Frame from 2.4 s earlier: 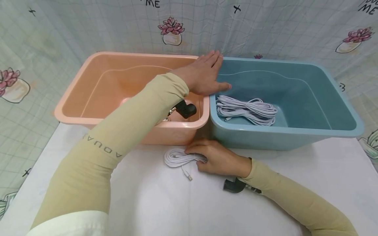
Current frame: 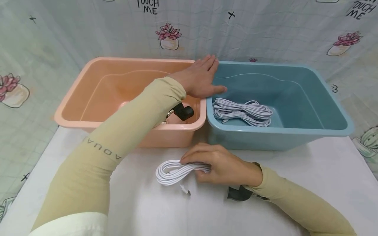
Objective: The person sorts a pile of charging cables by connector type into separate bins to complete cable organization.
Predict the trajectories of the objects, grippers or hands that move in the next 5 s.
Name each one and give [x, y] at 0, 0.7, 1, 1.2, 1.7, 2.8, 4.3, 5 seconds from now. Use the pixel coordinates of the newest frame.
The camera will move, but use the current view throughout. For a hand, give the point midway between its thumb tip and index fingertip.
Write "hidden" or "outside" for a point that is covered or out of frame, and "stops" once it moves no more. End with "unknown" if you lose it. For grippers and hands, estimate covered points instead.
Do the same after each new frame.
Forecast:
coiled white charging cable: [185, 170] [190, 172] [195, 172] [198, 169] [212, 159] [263, 81] [261, 68] [254, 88]
right hand: [188, 169] [191, 171] [196, 170] [200, 169] [214, 158] [267, 83] [257, 66] [254, 71]

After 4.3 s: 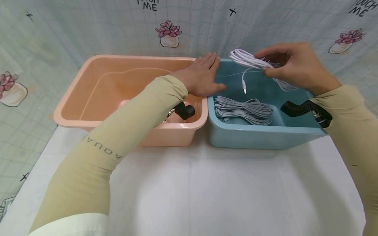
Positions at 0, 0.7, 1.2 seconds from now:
coiled white charging cable: [262, 66] [255, 86] [245, 107]

